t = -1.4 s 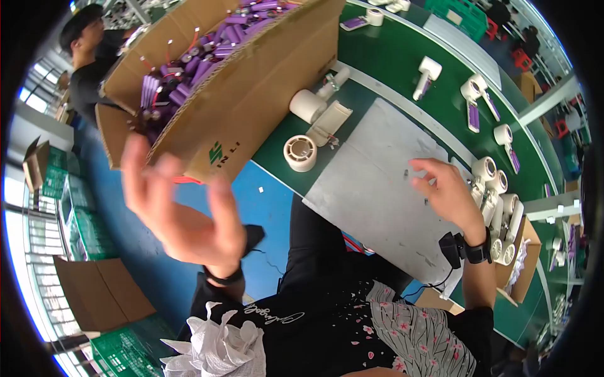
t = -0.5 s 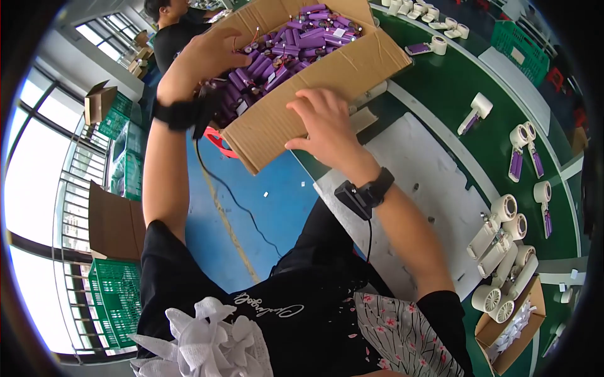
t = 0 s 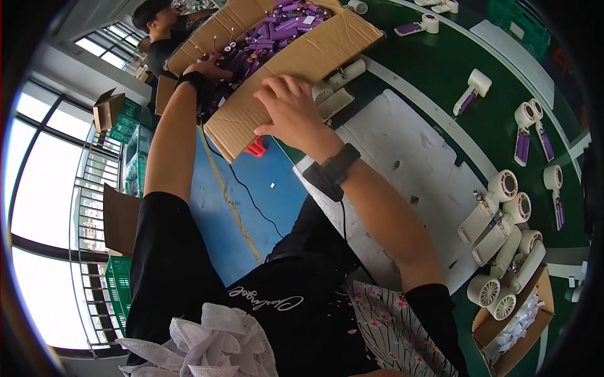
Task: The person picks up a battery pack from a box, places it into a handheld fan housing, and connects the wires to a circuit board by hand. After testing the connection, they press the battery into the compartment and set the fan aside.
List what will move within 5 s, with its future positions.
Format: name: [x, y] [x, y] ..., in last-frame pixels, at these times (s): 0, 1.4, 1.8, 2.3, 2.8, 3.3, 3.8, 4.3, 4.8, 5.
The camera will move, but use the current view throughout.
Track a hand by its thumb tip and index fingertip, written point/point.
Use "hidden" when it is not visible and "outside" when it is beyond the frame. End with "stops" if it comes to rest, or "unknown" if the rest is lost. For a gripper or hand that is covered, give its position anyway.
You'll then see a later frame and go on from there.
large cardboard box of batteries: [269, 64] [281, 61] [278, 60] [276, 61] [277, 61] [280, 61] [277, 60] [295, 62] [279, 60] [277, 61]
left hand: [231, 80]/[220, 54] [212, 71]/[207, 58] [207, 74]/[197, 61] [207, 73]/[203, 60] [205, 72]/[191, 60] [204, 75]/[193, 61] [204, 77]/[190, 61] [210, 71]/[192, 61] [205, 75]/[188, 69] [206, 73]/[193, 66]

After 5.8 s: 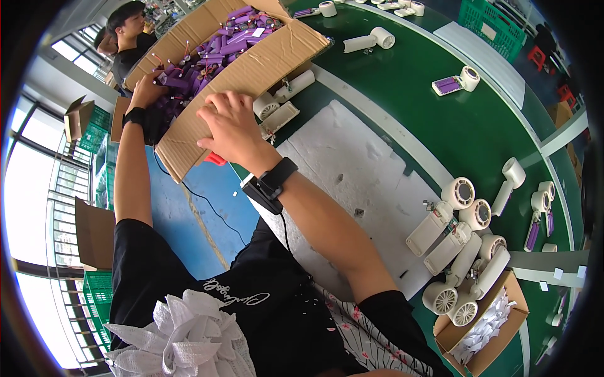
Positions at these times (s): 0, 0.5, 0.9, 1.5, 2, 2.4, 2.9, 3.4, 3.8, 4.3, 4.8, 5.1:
bunch of purple battery packs: hidden hidden [173, 84] [173, 77] [154, 66] [149, 41] [328, 67] [314, 125] [316, 128] [308, 122] stops
left hand: [162, 87]/[162, 70] [165, 86]/[169, 77] [165, 83]/[166, 77] [170, 73]/[160, 71] [157, 59]/[148, 61] [158, 27]/[152, 31] [346, 67]/[339, 53] [304, 120]/[316, 108] [300, 130]/[323, 105] [237, 31]/[247, 8] [245, 26]/[249, 12] [250, 30]/[253, 14]
right hand: [200, 143]/[200, 117] [199, 144]/[198, 119] [200, 143]/[200, 118] [202, 143]/[201, 118] [200, 142]/[201, 118] [199, 142]/[200, 117] [194, 138]/[198, 117] [205, 129]/[198, 131] [198, 138]/[199, 139] [199, 139]/[200, 120] [199, 134]/[201, 117] [203, 133]/[205, 116]

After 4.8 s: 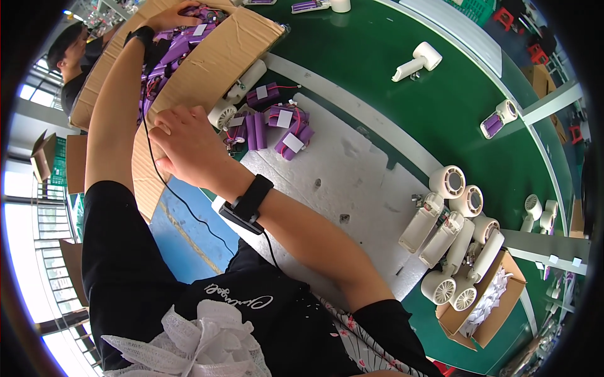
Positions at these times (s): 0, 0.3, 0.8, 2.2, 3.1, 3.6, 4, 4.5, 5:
large cardboard box of batteries: [179, 80] [185, 79] [188, 76] [194, 74] [188, 70] stops
bunch of purple battery packs: hidden hidden hidden [206, 16] [186, 20] [160, 12] [145, 10] [239, 166] [254, 113]
white handheld fan housing: [419, 61] [419, 61] [419, 61] [419, 61] [477, 105] [483, 111] [473, 104] [464, 92] [465, 90]
left hand: [200, 20]/[203, 3] [206, 23]/[208, 5] [197, 33]/[226, 3] [206, 27]/[208, 19] [190, 19]/[198, 11] [168, 19]/[173, 12] outside [235, 168]/[246, 142] [264, 116]/[261, 94]
right hand: [165, 156]/[162, 137] [168, 155]/[166, 136] [170, 153]/[168, 134] [170, 150]/[169, 132] [436, 94]/[455, 103] [450, 87]/[448, 85] [452, 86]/[447, 83] [443, 73]/[439, 72] [442, 79]/[444, 76]

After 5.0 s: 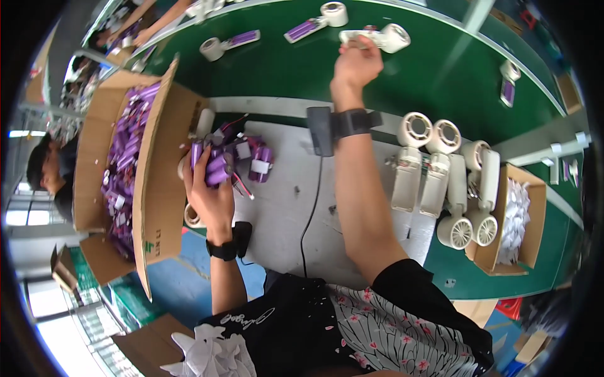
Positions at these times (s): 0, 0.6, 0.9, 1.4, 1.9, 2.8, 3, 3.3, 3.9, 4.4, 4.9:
bunch of purple battery packs: [213, 164] [221, 180] [227, 188] stops
white handheld fan housing: [377, 39] outside [349, 152] [361, 205] stops
purple battery pack with wires: hidden [287, 216] [286, 209] [263, 205] [253, 213] [340, 240] [416, 247] [397, 218] [388, 217] [380, 224] [374, 239]
small green circuit board: hidden outside [328, 154] [343, 217] [343, 217] [356, 205] [359, 203] [362, 199] [350, 204] stops
left hand: [221, 164]/[208, 148] [247, 192]/[221, 166] [297, 226]/[298, 208] [269, 221]/[270, 208] [259, 227]/[261, 215] [345, 257]/[337, 235] [362, 246]/[359, 225] [366, 211]/[365, 188] [355, 213]/[361, 203] [340, 217]/[356, 205] [332, 210]/[347, 209]
right hand: [355, 41]/[355, 37] [326, 21]/[356, 7] [338, 202]/[353, 158] [554, 242]/[559, 220] [553, 173]/[559, 170] [396, 308]/[386, 247] [406, 237]/[400, 225] [377, 219]/[386, 215] [367, 214]/[374, 206] [364, 220]/[367, 211] [358, 239]/[355, 220]

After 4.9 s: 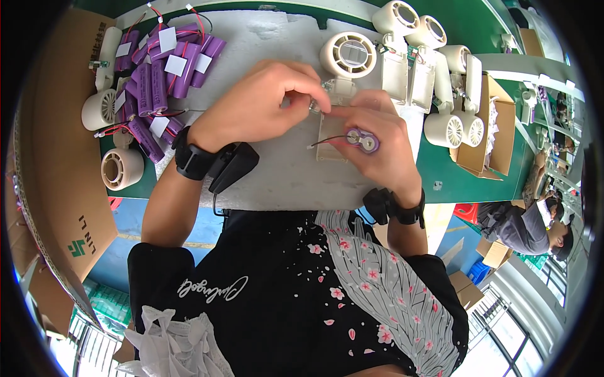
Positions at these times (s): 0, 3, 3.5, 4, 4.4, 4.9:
purple battery pack with wires: [362, 140] hidden [403, 114] [386, 126] [380, 132] [376, 125]
small green circuit board: [319, 102] [293, 77] [310, 86] [331, 98] [336, 105] [336, 104]
left hand: [299, 109]/[321, 106] [289, 102]/[295, 92] [318, 112]/[322, 103] [340, 112]/[337, 102] [334, 105]/[335, 105] [331, 106]/[334, 104]

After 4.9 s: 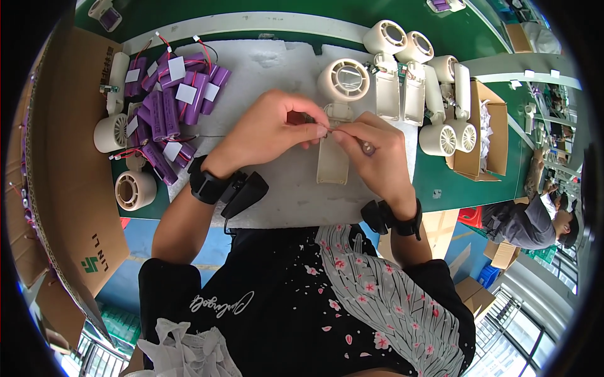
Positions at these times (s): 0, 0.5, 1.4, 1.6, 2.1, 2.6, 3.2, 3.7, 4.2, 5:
purple battery pack with wires: [368, 147] [364, 149] [366, 147] [369, 151] [365, 136] [363, 134] [362, 131] [366, 134] [369, 139] [364, 138]
small green circuit board: [326, 130] [315, 126] [320, 117] [327, 119] [335, 120] [335, 120] [339, 118] [337, 120] stops
left hand: [321, 132]/[324, 130] [311, 138]/[327, 121] [313, 132]/[326, 111] [314, 132]/[330, 110] [316, 128]/[334, 108] [314, 127]/[330, 113] [314, 126]/[331, 112] [324, 131]/[335, 110] [317, 135]/[335, 111] [318, 131]/[328, 112]
right hand: [338, 138]/[336, 127] [334, 141]/[331, 133] [334, 138]/[333, 132] [336, 140]/[337, 137] [333, 133]/[352, 105] [331, 131]/[347, 112] [332, 126]/[345, 106] [337, 129]/[349, 118] [344, 129]/[344, 118] [341, 128]/[345, 115]

